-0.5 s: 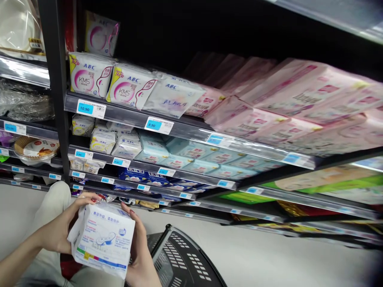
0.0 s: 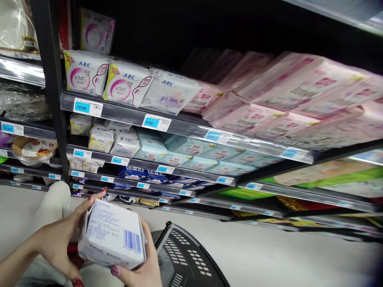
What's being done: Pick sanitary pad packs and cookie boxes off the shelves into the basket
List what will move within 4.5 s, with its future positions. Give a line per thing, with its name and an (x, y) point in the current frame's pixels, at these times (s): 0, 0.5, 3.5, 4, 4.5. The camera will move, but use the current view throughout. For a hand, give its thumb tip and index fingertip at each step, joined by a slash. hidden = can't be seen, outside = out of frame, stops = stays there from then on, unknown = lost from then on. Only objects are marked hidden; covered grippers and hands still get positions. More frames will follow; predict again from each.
white and yellow ABC sanitary pad pack: (113, 234) (110, 251) (109, 234) (109, 253) (111, 242)
left hand: outside/(94, 199) outside/(107, 215) unknown
right hand: (113, 269)/(124, 214) (105, 257)/(122, 225) (105, 263)/(122, 207) (119, 279)/(120, 227) (115, 262)/(119, 215)

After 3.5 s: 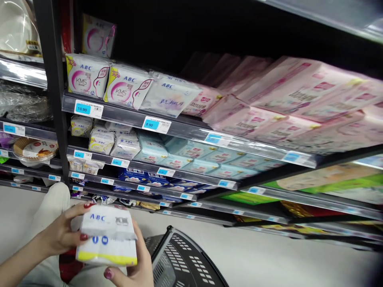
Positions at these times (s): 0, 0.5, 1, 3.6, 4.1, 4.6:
white and yellow ABC sanitary pad pack: (108, 236) (107, 255) (109, 244) (98, 222) (86, 238) (84, 245)
right hand: (103, 265)/(121, 209) (117, 283)/(119, 229) (113, 265)/(118, 217) unknown

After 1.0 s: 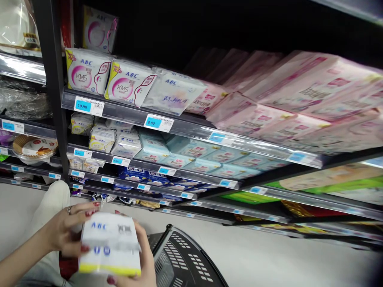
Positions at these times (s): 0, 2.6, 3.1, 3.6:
white and yellow ABC sanitary pad pack: (109, 244) (99, 220) (86, 237) (84, 244)

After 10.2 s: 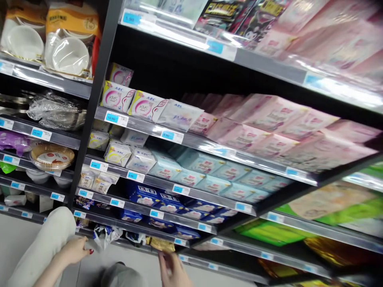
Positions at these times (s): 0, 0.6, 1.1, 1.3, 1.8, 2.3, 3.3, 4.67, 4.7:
white and yellow ABC sanitary pad pack: (117, 153) (116, 154) (114, 154) (102, 219) (111, 247) (111, 251) (113, 254) (117, 250) (118, 252)
left hand: (88, 252)/(89, 245) (84, 255)/(84, 245) (95, 244)/(96, 240) (76, 219)/(103, 237) (91, 234)/(117, 250) (91, 236)/(117, 253) (91, 231)/(118, 252) (95, 257)/(106, 218) (94, 258)/(106, 217)
right hand: (156, 237)/(156, 240) (122, 165)/(118, 146) (110, 163)/(117, 145) (105, 231)/(106, 204) (130, 243)/(126, 233) (129, 246)/(126, 236) (134, 250)/(127, 236) (136, 263)/(118, 244) (138, 264)/(117, 244)

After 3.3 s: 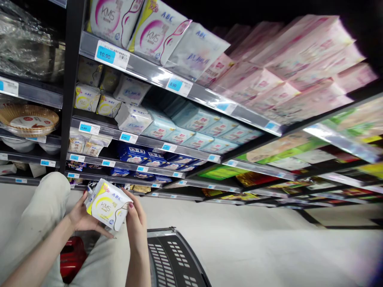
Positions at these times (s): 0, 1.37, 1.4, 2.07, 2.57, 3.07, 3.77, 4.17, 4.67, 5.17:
white and yellow ABC sanitary pad pack: (109, 205) (113, 202) (114, 203) (110, 210) (103, 191) (105, 194) (105, 197) (106, 214) stops
left hand: (87, 191)/(113, 202) (93, 211)/(101, 178) (92, 212)/(100, 177) (85, 216)/(100, 176) (98, 191)/(95, 183) (95, 189)/(96, 185) (100, 194)/(98, 187) (95, 224)/(101, 196) (98, 222)/(102, 200) (97, 221)/(103, 199)
right hand: (128, 199)/(121, 189) (129, 208)/(113, 196) (131, 208)/(112, 196) (121, 197)/(107, 201) (121, 183)/(112, 185) (115, 189)/(110, 185) (113, 195)/(110, 187) (112, 230)/(115, 200) (112, 232)/(115, 203) (112, 231)/(116, 203)

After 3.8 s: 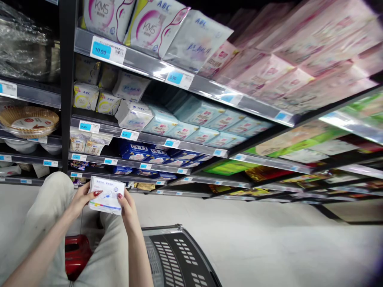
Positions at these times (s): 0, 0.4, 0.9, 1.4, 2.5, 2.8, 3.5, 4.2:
white and yellow ABC sanitary pad pack: (107, 196) (108, 213) (109, 216) (109, 215) (108, 202) (106, 201) (106, 201) (103, 204)
left hand: (101, 193)/(101, 186) (98, 223)/(103, 195) (100, 221)/(104, 199) (100, 220)/(105, 198) (102, 201)/(102, 193) (104, 195)/(100, 196) (105, 195)/(101, 197) (99, 188)/(98, 205)
right hand: (115, 193)/(113, 185) (115, 228)/(117, 198) (114, 230)/(117, 202) (114, 229)/(118, 202) (117, 204)/(116, 192) (115, 197)/(113, 193) (115, 197)/(112, 193) (113, 192)/(103, 201)

